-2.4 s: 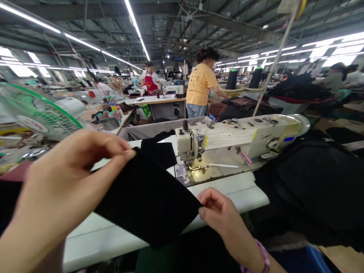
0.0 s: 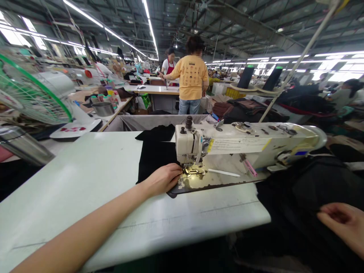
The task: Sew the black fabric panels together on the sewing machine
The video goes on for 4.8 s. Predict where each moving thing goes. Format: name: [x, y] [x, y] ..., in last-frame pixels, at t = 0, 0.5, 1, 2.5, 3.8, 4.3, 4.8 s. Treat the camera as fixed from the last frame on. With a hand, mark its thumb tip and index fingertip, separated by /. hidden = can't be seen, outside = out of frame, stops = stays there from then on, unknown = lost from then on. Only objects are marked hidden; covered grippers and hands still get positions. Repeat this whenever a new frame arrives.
black fabric panel: [156, 159] [144, 156] stops
black fabric panel: hidden hidden [196, 272] outside [172, 259] [170, 222] [172, 232]
left hand: [181, 177]/[185, 177] [172, 169]/[176, 165] [183, 226]/[186, 220] [219, 247]/[205, 191] unknown

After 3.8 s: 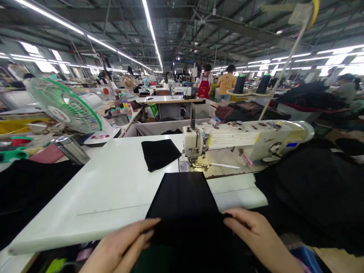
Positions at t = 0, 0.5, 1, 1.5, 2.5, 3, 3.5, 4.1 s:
black fabric panel: [185, 212] [182, 200] [182, 199] [180, 203] [184, 203] [167, 190] [174, 201] [176, 193]
right hand: [224, 217]/[219, 222] [198, 175]/[202, 179] [207, 176]/[208, 175] [212, 178]/[213, 176] [211, 173]/[213, 174] [201, 199]/[203, 201] [205, 218]/[198, 217] [204, 208]/[197, 208]

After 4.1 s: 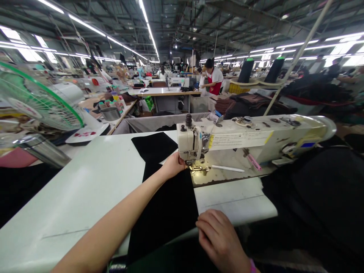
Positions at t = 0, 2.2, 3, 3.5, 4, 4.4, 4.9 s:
black fabric panel: [168, 209] [151, 155] stops
black fabric panel: hidden [211, 261] [193, 234] [187, 151] [175, 230] [171, 206] [171, 219]
left hand: [184, 166]/[184, 162] [204, 248]/[202, 203] [186, 198]/[181, 206] unknown
right hand: [203, 227]/[195, 227] [207, 209]/[198, 226] [223, 200]/[215, 202] unknown

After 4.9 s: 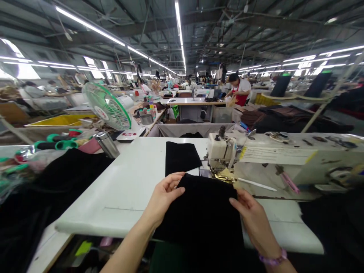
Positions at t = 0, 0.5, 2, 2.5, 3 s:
black fabric panel: [202, 216] [206, 222] [199, 218] [191, 217] [195, 207]
left hand: [186, 189]/[184, 180] [180, 185]/[180, 183] [178, 182]/[166, 181] [208, 179]/[209, 179] [209, 172]/[209, 170]

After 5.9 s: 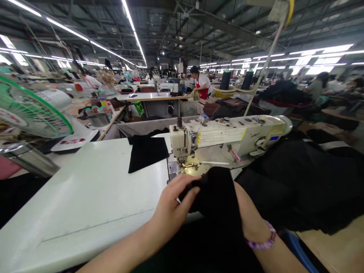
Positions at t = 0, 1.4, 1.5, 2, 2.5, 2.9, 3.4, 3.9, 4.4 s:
black fabric panel: [210, 220] [171, 214] [169, 208] [171, 201] [166, 207] [168, 211] [171, 208] [166, 208] [159, 214]
left hand: [197, 190]/[202, 180] [145, 210]/[135, 227] [146, 194]/[142, 205] [152, 186]/[151, 183] [137, 182]/[141, 184] [137, 186]/[136, 188] [139, 186]/[127, 187] [134, 187]/[122, 187] [175, 169]/[174, 169]
right hand: [208, 184]/[201, 193] [199, 201]/[199, 205] [193, 186]/[195, 191] [186, 177]/[190, 177] [199, 178]/[199, 175] [204, 179]/[205, 175] [202, 176]/[203, 174] [199, 180]/[200, 177] [188, 220]/[192, 217]

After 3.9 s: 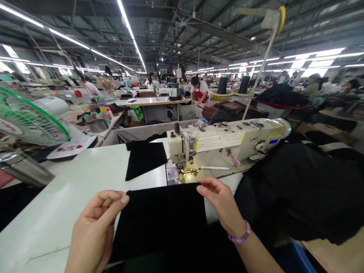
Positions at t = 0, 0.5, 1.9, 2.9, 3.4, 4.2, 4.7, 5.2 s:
black fabric panel: [162, 221] [155, 228] [160, 183] [152, 166] stops
black fabric panel: hidden hidden hidden [226, 233] [177, 203] [186, 225] [218, 90] [178, 225]
left hand: [128, 199]/[116, 199] [173, 177]/[172, 176] [181, 207]/[187, 205] [204, 233]/[213, 204] [155, 162]/[156, 164] [174, 176]/[172, 186] unknown
right hand: [197, 189]/[199, 185] [187, 232]/[191, 229] [195, 204]/[188, 202] [227, 208]/[226, 211] [214, 230]/[194, 182] [210, 207]/[203, 187] [283, 119]/[280, 110] [213, 220]/[210, 226]

